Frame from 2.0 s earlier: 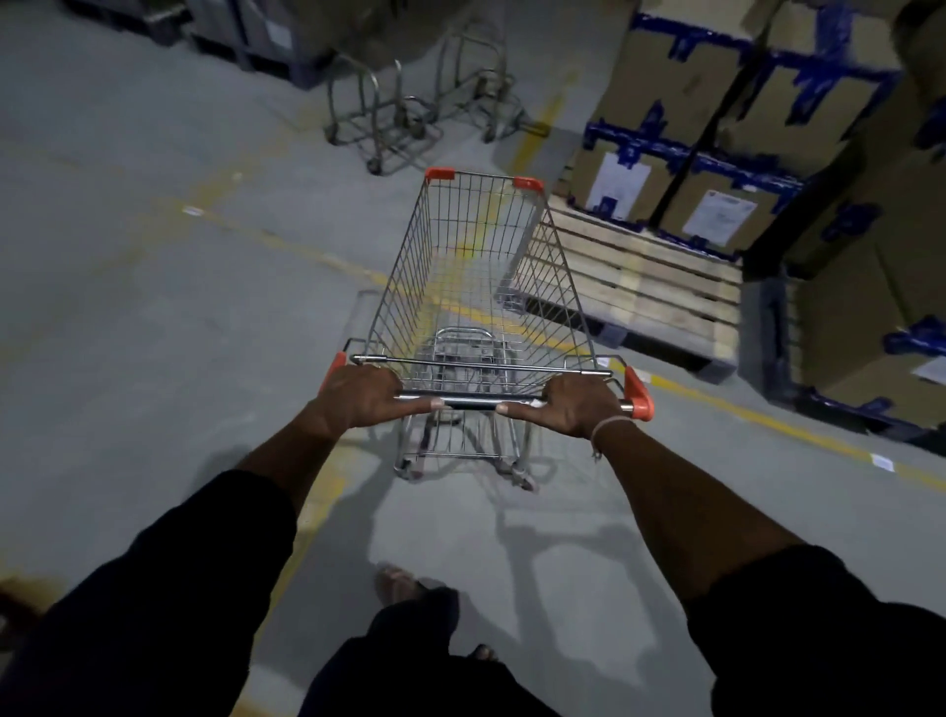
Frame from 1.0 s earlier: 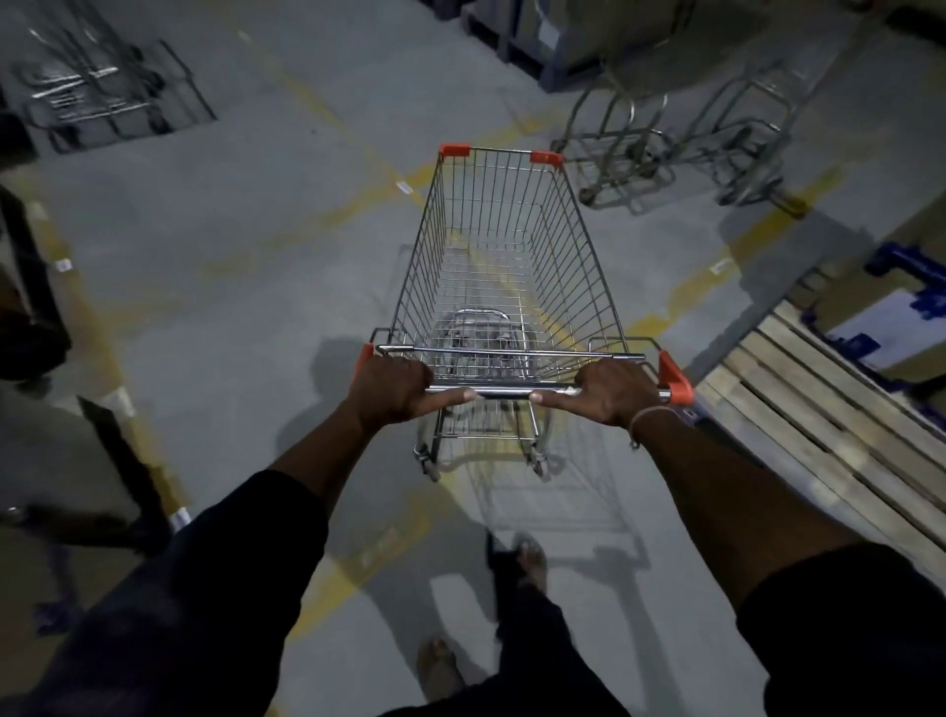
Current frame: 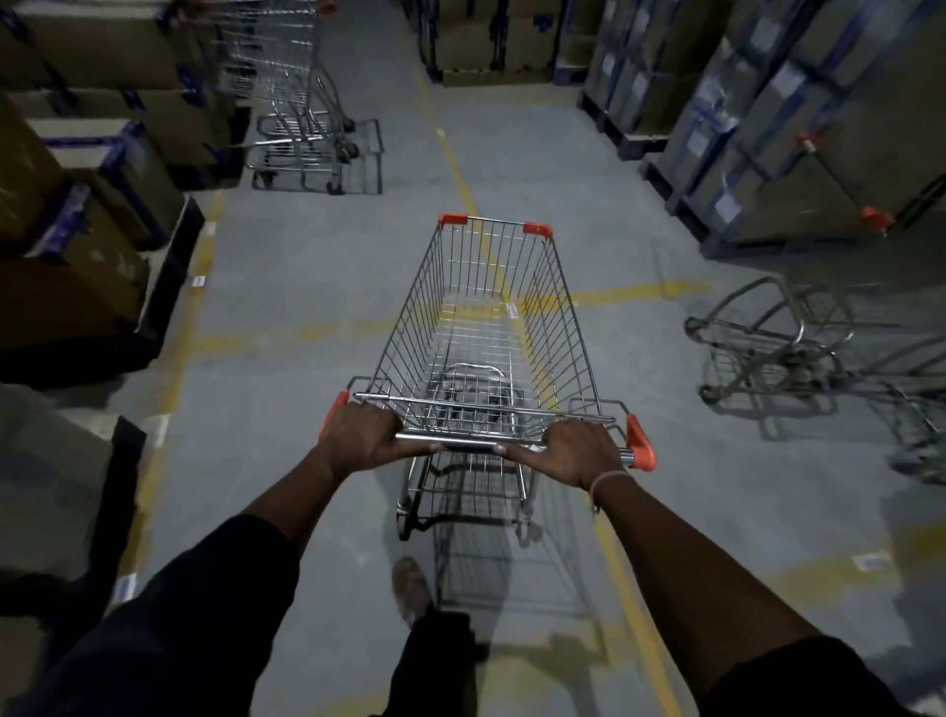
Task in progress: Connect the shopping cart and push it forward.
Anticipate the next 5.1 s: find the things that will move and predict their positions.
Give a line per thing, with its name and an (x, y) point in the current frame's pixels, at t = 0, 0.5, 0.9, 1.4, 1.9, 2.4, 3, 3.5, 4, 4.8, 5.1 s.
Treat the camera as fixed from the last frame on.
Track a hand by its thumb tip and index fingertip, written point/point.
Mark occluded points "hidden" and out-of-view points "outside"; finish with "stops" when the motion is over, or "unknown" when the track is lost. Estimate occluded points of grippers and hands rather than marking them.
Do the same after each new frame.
wire shopping cart with orange corners: (477, 347) (489, 206) (508, 143) (506, 90) (453, 49) (407, 23) (367, 3) outside outside outside outside
left hand: (433, 452)/(375, 446) (462, 296)/(418, 298) (488, 217)/(448, 232) (495, 158)/(458, 170) (454, 107)/(423, 125) (417, 75)/(392, 95) (387, 48)/(370, 72) (349, 39)/(337, 64) (315, 26)/(305, 53) (313, 18)/(308, 42) (318, 15)/(314, 40)
right hand: (500, 450)/(560, 465) (512, 283)/(554, 306) (529, 205)/(564, 226) (527, 143)/(554, 163) (478, 96)/(502, 110) (437, 65)/(458, 78) (397, 43)/(413, 44) (357, 30)/(371, 36) (320, 21)/(337, 33) (315, 10)/(327, 21) (318, 9)/(326, 23)

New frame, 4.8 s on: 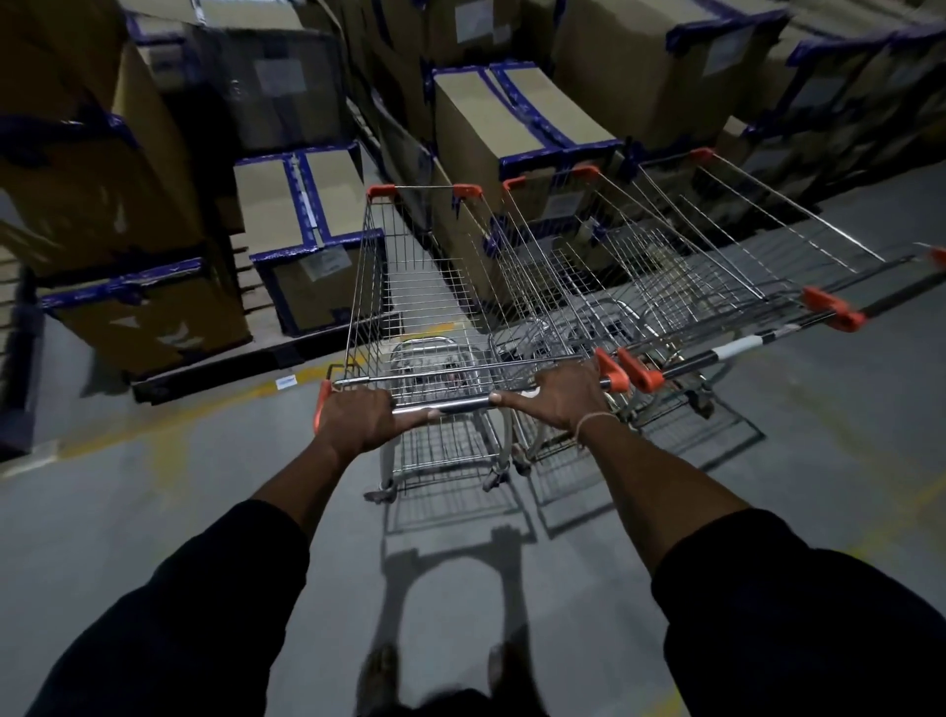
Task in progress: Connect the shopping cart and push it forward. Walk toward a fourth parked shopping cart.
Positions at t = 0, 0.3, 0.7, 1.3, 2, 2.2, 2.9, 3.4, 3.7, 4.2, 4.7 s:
wire shopping cart with orange corners: (436, 313) (445, 318) (454, 326) (440, 347) stops
left hand: (434, 415)/(374, 432) (458, 419)/(396, 441) (458, 415)/(412, 412) (297, 533)/(240, 492) outside outside unknown
right hand: (494, 395)/(549, 411) (514, 397)/(562, 405) (518, 393)/(559, 387) (368, 449)/(384, 393) outside outside unknown

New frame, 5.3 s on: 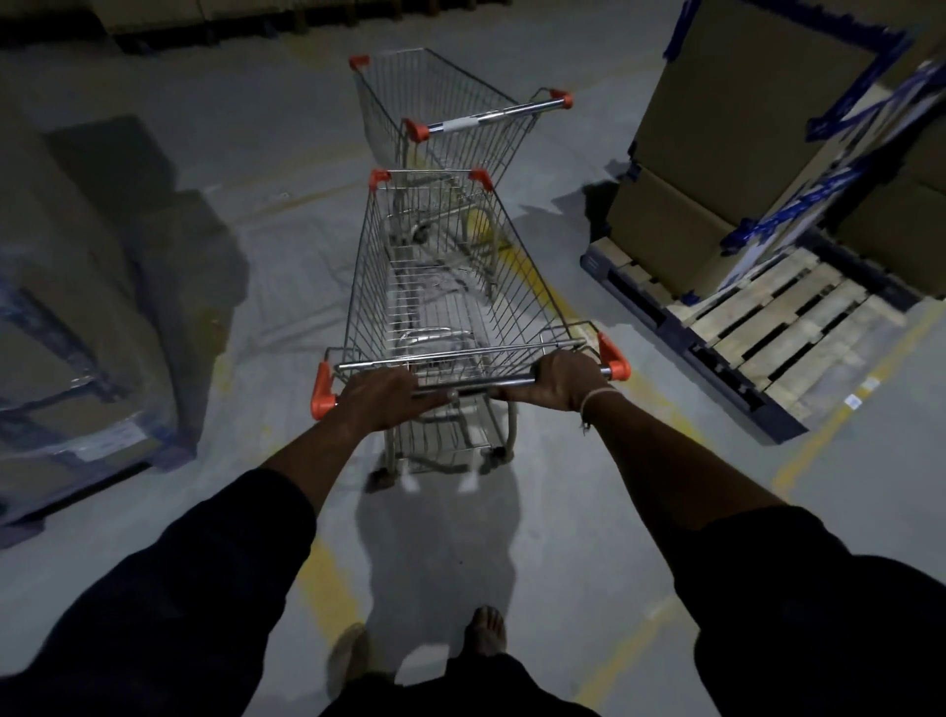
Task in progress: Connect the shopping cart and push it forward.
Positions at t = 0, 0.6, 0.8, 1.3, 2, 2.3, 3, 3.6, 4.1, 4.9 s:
wire shopping cart with orange corners: (440, 303) (488, 340) (511, 360) (561, 485) outside outside outside hidden hidden hidden
left hand: (451, 395)/(401, 408) (405, 455)/(367, 437) (398, 479)/(355, 456) (378, 662)/(337, 595) outside outside outside unknown
right hand: (495, 392)/(549, 396) (453, 462)/(515, 493) (442, 499)/(502, 542) (413, 716)/outside outside outside outside unknown

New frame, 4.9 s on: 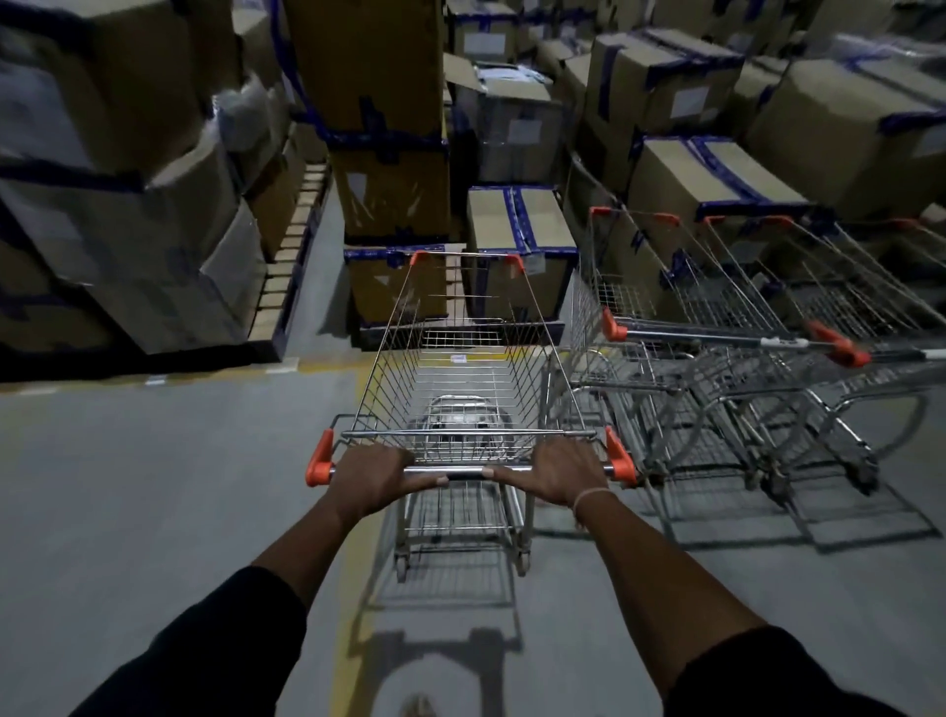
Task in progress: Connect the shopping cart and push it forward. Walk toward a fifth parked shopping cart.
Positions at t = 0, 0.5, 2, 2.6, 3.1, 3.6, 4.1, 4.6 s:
wire shopping cart with orange corners: (466, 377) (473, 305) (499, 326) stops
left hand: (445, 482)/(399, 476) (442, 378)/(416, 383) (277, 491)/(227, 464) outside unknown
right hand: (488, 471)/(547, 481) (488, 368)/(534, 391) (338, 410)/(338, 360) outside unknown

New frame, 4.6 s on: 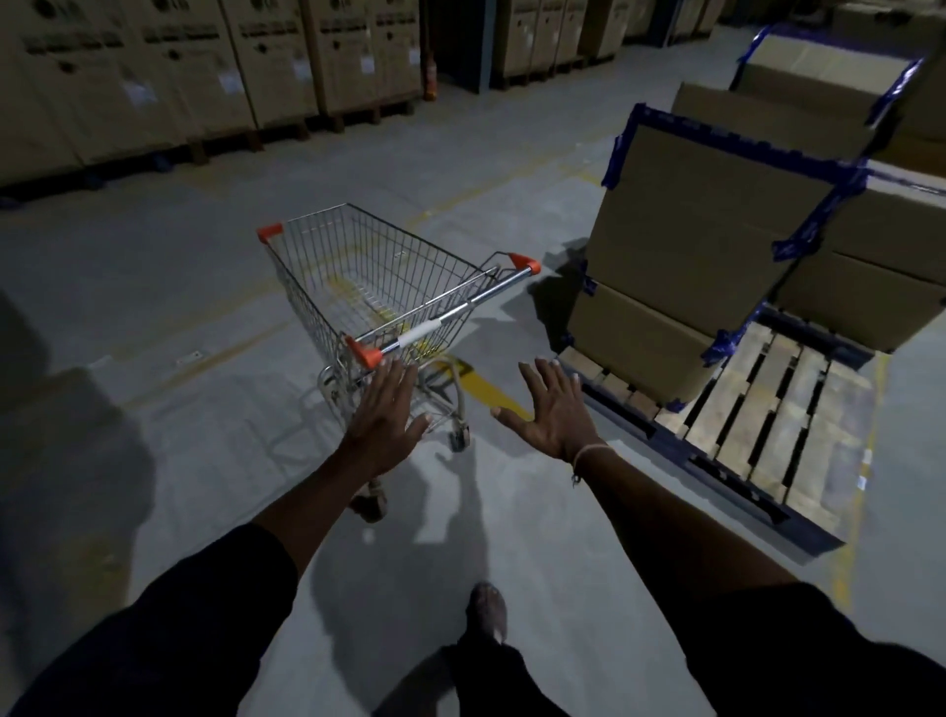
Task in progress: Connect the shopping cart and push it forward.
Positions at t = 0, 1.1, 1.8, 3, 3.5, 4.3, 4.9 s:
wire shopping cart missing one orange corner: (384, 303) (386, 295) (445, 326) (615, 482) (734, 622) outside outside
left hand: (430, 418)/(412, 372) (391, 309)/(362, 333) (368, 352)/(337, 356) (460, 510)/(432, 469) (551, 571)/(541, 511) outside outside
right hand: (497, 408)/(523, 364) (427, 311)/(465, 320) (397, 346)/(449, 382) (489, 550)/(525, 631) (564, 624)/outside outside outside

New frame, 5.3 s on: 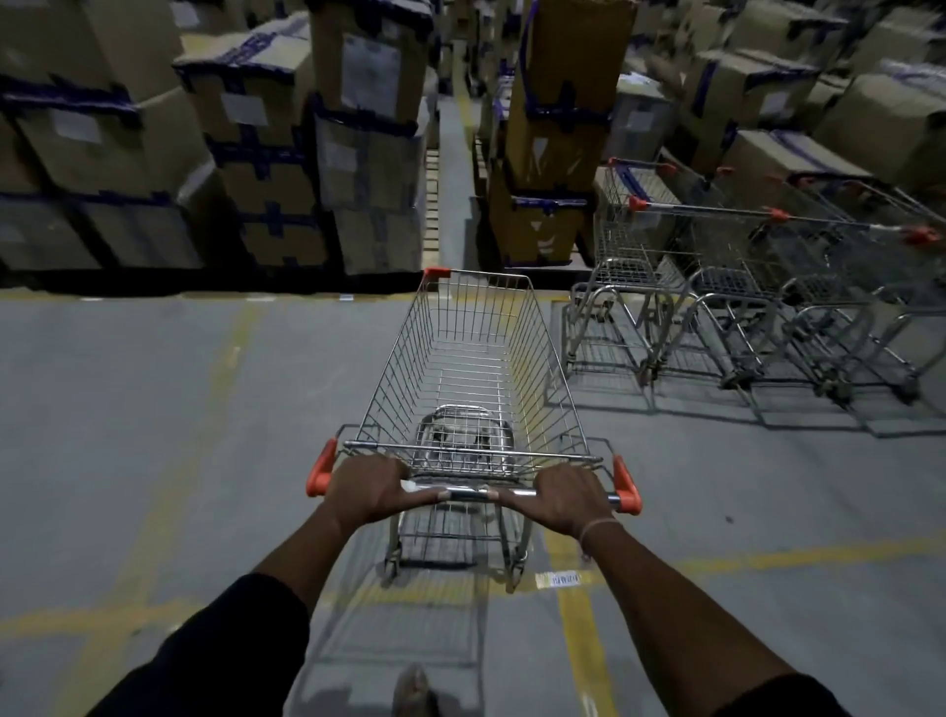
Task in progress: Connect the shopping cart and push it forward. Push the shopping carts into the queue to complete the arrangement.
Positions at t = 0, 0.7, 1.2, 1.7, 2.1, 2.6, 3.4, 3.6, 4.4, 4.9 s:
wire shopping cart missing one orange corner: (467, 392) (505, 268) (533, 213) (538, 181) (537, 169) (550, 162) (560, 170) (561, 169) (596, 172) (596, 172)
left hand: (449, 494)/(388, 496) (484, 337)/(444, 342) (521, 257)/(485, 273) (536, 218)/(510, 235) (535, 205)/(513, 216) (542, 197)/(522, 214) (566, 208)/(549, 206) (568, 205)/(547, 205) (688, 200)/(662, 205) (683, 207)/(663, 210)
right hand: (491, 495)/(551, 509) (515, 335)/(558, 356) (542, 260)/(571, 275) (562, 210)/(574, 233) (559, 201)/(572, 217) (567, 192)/(577, 214) (578, 209)/(578, 214) (582, 197)/(581, 209) (724, 202)/(724, 219) (723, 203)/(721, 221)

